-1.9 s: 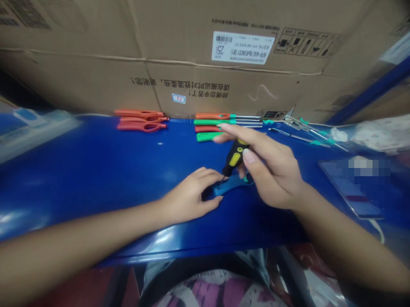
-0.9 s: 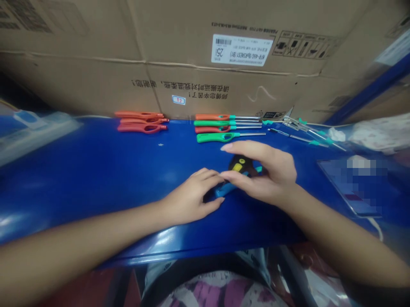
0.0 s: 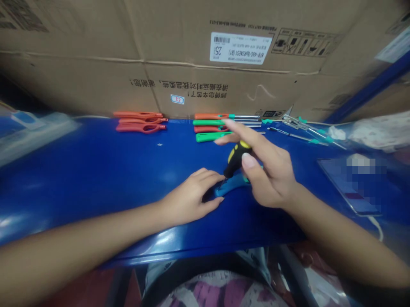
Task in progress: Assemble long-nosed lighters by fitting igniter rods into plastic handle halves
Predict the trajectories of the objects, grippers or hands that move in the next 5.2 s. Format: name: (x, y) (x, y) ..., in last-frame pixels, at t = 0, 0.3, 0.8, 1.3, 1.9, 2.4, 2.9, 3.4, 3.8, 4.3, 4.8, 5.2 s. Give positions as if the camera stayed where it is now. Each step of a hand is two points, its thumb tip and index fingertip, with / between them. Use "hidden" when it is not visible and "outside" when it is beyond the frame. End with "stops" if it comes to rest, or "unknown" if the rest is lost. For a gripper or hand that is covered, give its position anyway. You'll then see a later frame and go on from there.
black and yellow screwdriver: (235, 159) (243, 171) (238, 155) (237, 157) (234, 161) (229, 166) (235, 163) (239, 158) (235, 161) (237, 165) (235, 160) (235, 161)
blue long-nosed lighter: (234, 183) (223, 188) (235, 183) (236, 182) (237, 183) (230, 185) (235, 183) (235, 183) (234, 184) (229, 186) (235, 185) (237, 186)
right hand: (241, 160)/(219, 132) (229, 185)/(224, 156) (246, 152)/(222, 126) (238, 157)/(225, 134) (239, 161)/(222, 138) (243, 162)/(218, 149) (236, 162)/(228, 149) (240, 153)/(225, 137) (239, 157)/(223, 138) (232, 171)/(225, 155) (233, 161)/(223, 143) (227, 165)/(224, 148)

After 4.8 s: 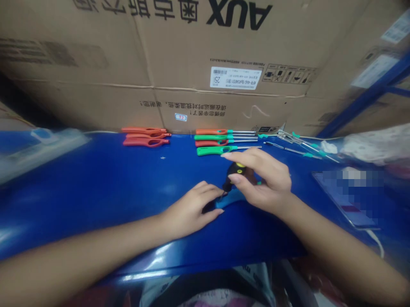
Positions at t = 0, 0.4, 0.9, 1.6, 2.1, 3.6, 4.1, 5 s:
black and yellow screwdriver: (233, 175) (234, 176) (233, 177) (237, 179) (237, 179) (284, 163) (288, 166) (283, 165)
blue long-nosed lighter: (234, 197) (235, 199) (233, 199) (231, 200) (234, 197) (235, 189) (222, 145) (221, 143)
left hand: (224, 212)/(230, 196) (224, 210)/(230, 196) (223, 209)/(228, 199) (224, 211)/(226, 200) (224, 210)/(228, 199) (217, 193)/(220, 188) (209, 149)/(208, 145) (207, 148)/(207, 142)
right hand: (231, 176)/(222, 160) (225, 179)/(223, 164) (224, 184)/(220, 166) (226, 187)/(220, 167) (242, 176)/(218, 159) (290, 175)/(282, 168) (289, 176)/(281, 172) (285, 175)/(277, 170)

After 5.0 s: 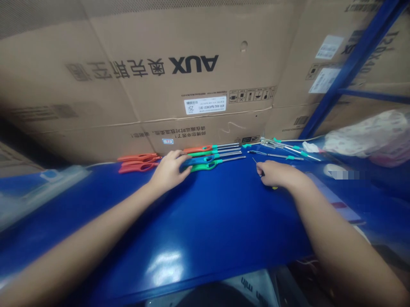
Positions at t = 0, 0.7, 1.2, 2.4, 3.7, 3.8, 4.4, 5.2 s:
black and yellow screwdriver: (263, 172) (264, 162) (262, 158) (246, 166) stops
orange handle half: hidden (136, 159) (138, 159) (196, 196) (194, 195) (195, 196) (196, 196) (199, 195)
orange handle half: hidden (136, 157) (138, 158) (196, 199) (202, 211) (202, 215) (204, 216) (204, 211)
left hand: (190, 167)/(191, 160) (130, 162)/(136, 156) (136, 162)/(135, 155) (190, 206)/(196, 199) (187, 203)/(190, 192) (187, 203)/(190, 192) (188, 203)/(191, 193) (187, 208)/(194, 203)
right hand: (267, 181)/(260, 177) (271, 169)/(263, 167) (268, 166)/(258, 156) (206, 204)/(210, 203) (212, 196)/(216, 201) (212, 200)/(215, 204) (215, 204)/(210, 199) (224, 174)/(225, 175)

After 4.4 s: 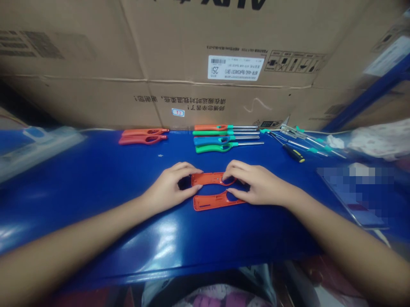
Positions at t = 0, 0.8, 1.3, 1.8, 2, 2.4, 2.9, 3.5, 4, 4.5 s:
orange handle half: (210, 178) (215, 178) (216, 178) (214, 177) (214, 177) (214, 177) (214, 176) (214, 176) (215, 176) (200, 169)
orange handle half: (218, 200) (220, 196) (220, 196) (218, 195) (218, 195) (218, 195) (218, 195) (218, 195) (219, 195) (203, 186)
metal igniter rod with wires: hidden hidden hidden hidden hidden hidden hidden (276, 143) (290, 139) (271, 144)
left hand: (201, 185)/(204, 174) (202, 191)/(209, 186) (204, 209)/(215, 189) (203, 203)/(213, 192) (203, 204)/(213, 192) (203, 203)/(213, 192) (201, 202)/(212, 191) (201, 202)/(212, 191) (201, 202)/(212, 192) (190, 193)/(198, 179)
right hand: (232, 190)/(226, 184) (245, 159)/(244, 160) (300, 150)/(302, 145) (300, 154)/(300, 149) (299, 151)/(300, 149) unknown

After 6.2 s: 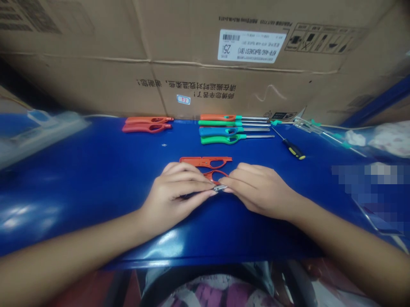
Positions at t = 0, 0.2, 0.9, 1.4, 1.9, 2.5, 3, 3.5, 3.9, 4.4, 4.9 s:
metal igniter rod with wires: (224, 188) (224, 188) (238, 167) (239, 178) (239, 175) (240, 176) (241, 178) (237, 180) (243, 181) (241, 176) (230, 189)
left hand: (214, 193)/(217, 192) (214, 194)/(217, 193) (206, 182)/(209, 174) (203, 179)/(210, 173) (204, 182)/(214, 176) (203, 179)/(212, 174) (204, 182)/(213, 178) (205, 183)/(213, 181) (205, 183)/(214, 181) (205, 185)/(215, 179) (213, 191)/(220, 181)
right hand: (229, 190)/(222, 185) (228, 193)/(222, 186) (241, 171)/(237, 171) (238, 180)/(238, 183) (242, 177)/(239, 177) (240, 175)/(242, 179) (238, 182)/(235, 181) (237, 183)/(233, 185) (241, 183)/(238, 186) (240, 176)/(236, 179) (226, 186)/(223, 193)

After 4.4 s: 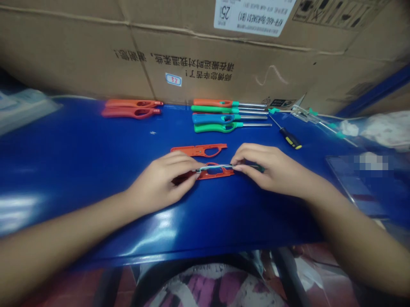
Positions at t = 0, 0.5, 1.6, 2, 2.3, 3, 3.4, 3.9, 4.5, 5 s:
metal igniter rod with wires: (237, 166) (226, 180) (226, 186) (224, 186) (226, 184) (240, 161) (237, 169) stops
left hand: (198, 176)/(209, 169) (207, 183)/(214, 172) (210, 193)/(216, 191) (209, 192)/(217, 192) (212, 194)/(220, 186) (200, 167)/(205, 164) (199, 175)/(208, 171) stops
right hand: (237, 167)/(232, 170) (221, 178)/(218, 184) (219, 191)/(214, 192) (220, 191)/(212, 190) (216, 193)/(223, 196) (237, 167)/(241, 167) (233, 174)/(237, 172) (233, 173)/(236, 177) (235, 173)/(238, 179) (230, 173)/(230, 176)

